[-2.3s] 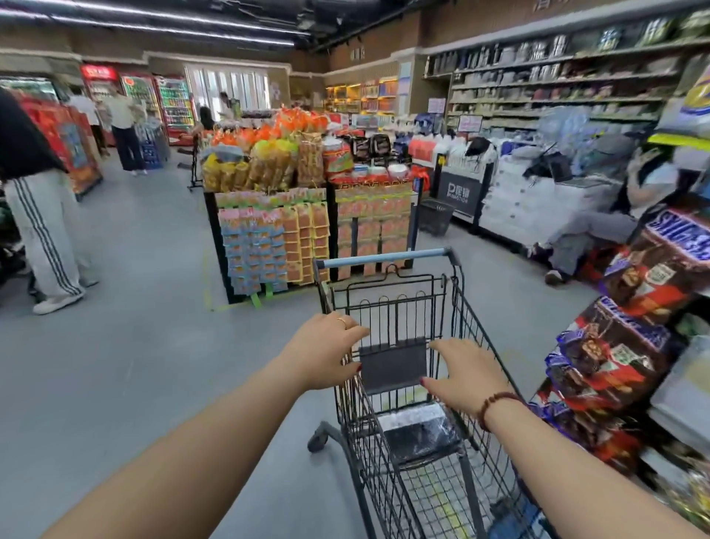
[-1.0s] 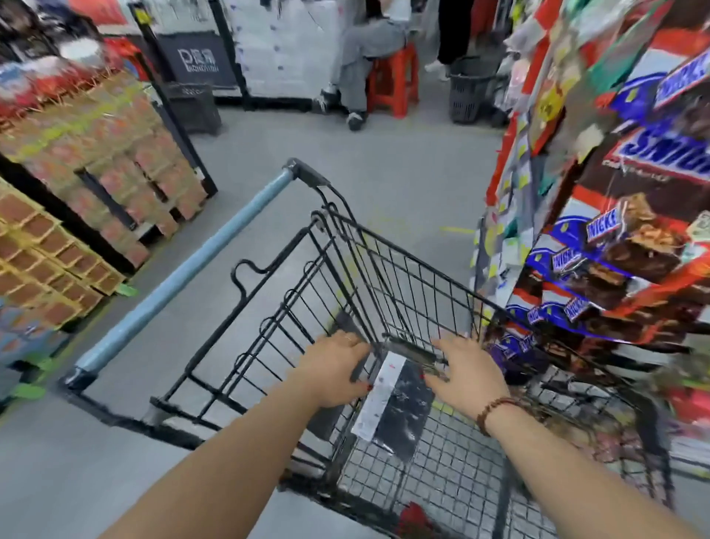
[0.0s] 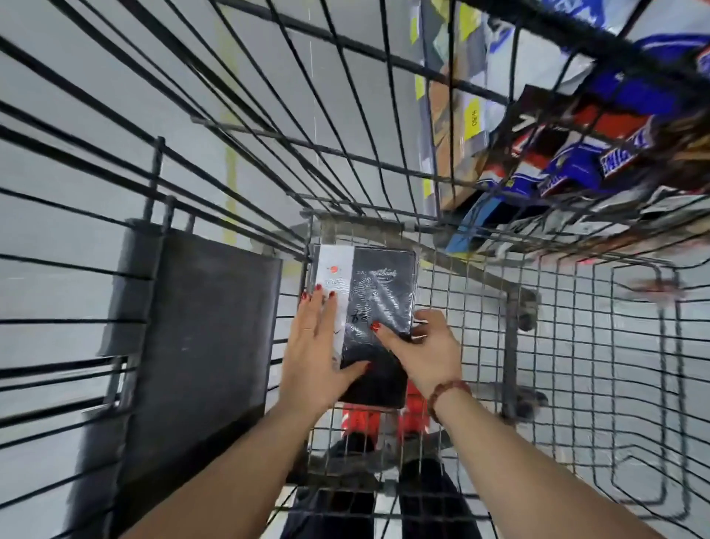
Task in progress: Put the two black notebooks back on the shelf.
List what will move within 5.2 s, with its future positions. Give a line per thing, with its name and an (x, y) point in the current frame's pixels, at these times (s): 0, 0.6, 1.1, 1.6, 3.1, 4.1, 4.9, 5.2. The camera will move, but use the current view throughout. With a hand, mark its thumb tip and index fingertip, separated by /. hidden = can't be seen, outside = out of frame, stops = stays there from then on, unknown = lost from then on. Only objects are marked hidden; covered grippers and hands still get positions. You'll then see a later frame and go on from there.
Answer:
black notebook with white band: (364, 325) (402, 330) (487, 337) (493, 342) hidden hidden hidden hidden
black notebook with white band: hidden (339, 312) (365, 322) (382, 326) hidden hidden hidden hidden
left hand: (368, 362)/(330, 290) (372, 340)/(347, 286) (361, 339)/(325, 291) (365, 324)/(332, 293) unknown
right hand: (372, 328)/(406, 316) (423, 327)/(433, 331) (520, 332)/(524, 313) (521, 336)/(524, 324) unknown

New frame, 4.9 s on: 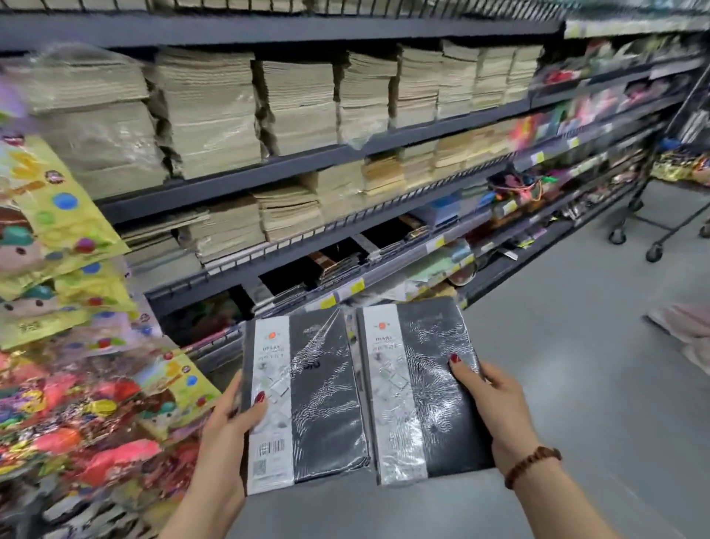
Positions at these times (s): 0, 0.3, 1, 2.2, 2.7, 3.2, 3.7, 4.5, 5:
black notebook with white band: (427, 389) (430, 340) (369, 296) (290, 287) (276, 279) (277, 280) (297, 275) hidden hidden
black notebook with white band: (305, 398) (325, 374) (300, 344) (275, 358) (276, 357) (276, 356) (286, 311) (274, 281) (276, 282)
left hand: (272, 403)/(257, 362) (299, 380)/(275, 350) (281, 351)/(256, 338) (258, 366)/(227, 365) unknown
right hand: (448, 360)/(442, 358) (443, 314)/(436, 313) (374, 280)/(369, 280) (305, 312)/(287, 275) (279, 286)/(273, 271) (283, 291)/(275, 273) (303, 312)/(293, 297) (292, 280)/(287, 269) (293, 280)/(287, 269)

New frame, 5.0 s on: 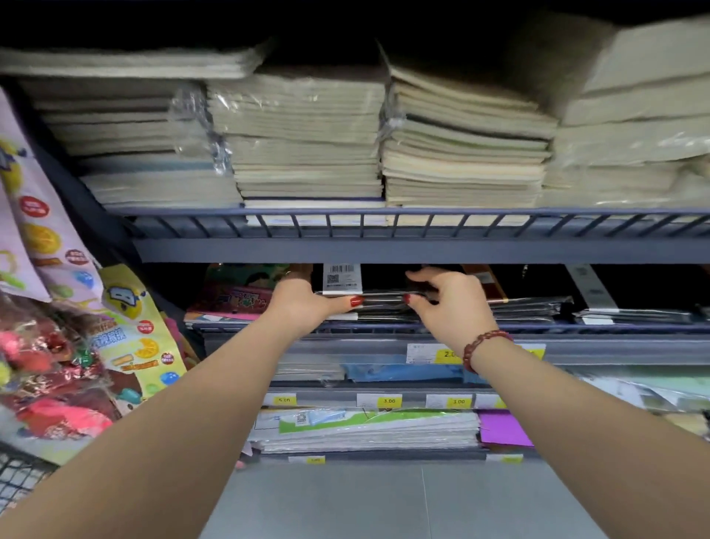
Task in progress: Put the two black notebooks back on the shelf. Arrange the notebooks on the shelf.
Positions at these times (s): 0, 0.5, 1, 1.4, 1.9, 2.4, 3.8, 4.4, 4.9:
left hand: (357, 299)/(330, 301) (432, 372)/(391, 291) outside outside outside outside/(672, 300) outside/(674, 304) (639, 329)/(588, 301) (609, 324)/(561, 312)
right hand: (407, 294)/(407, 267) (602, 360)/(598, 280) outside outside outside outside outside outside/(704, 290) (661, 320)/(686, 321)

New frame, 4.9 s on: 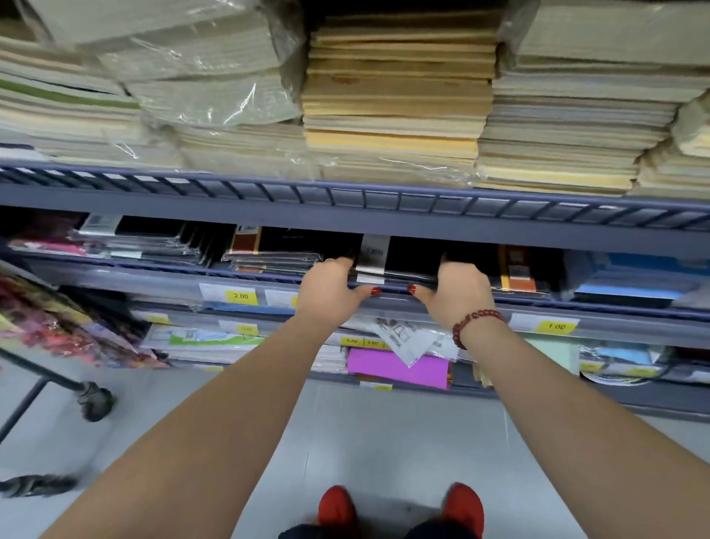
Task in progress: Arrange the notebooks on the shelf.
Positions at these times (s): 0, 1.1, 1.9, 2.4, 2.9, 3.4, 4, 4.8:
black notebook with white band: (135, 229) (135, 229) (135, 229) (135, 229) (135, 229) (135, 229) (135, 229) (155, 229)
stack of black notebooks with grey bands: (399, 261) (427, 257) stops
left hand: (375, 283)/(348, 266) (244, 278)/(212, 244) (264, 269)/(227, 272) (261, 269)/(233, 256) (239, 256)/(215, 274) (238, 256)/(236, 248) (202, 280)/(205, 257) (127, 255)/(101, 258)
right hand: (415, 283)/(441, 286) (297, 283)/(329, 263) (289, 278)/(319, 269) (291, 281)/(322, 264) (293, 266)/(313, 272) (299, 256)/(328, 243) (286, 266)/(311, 240) (172, 264)/(192, 270)

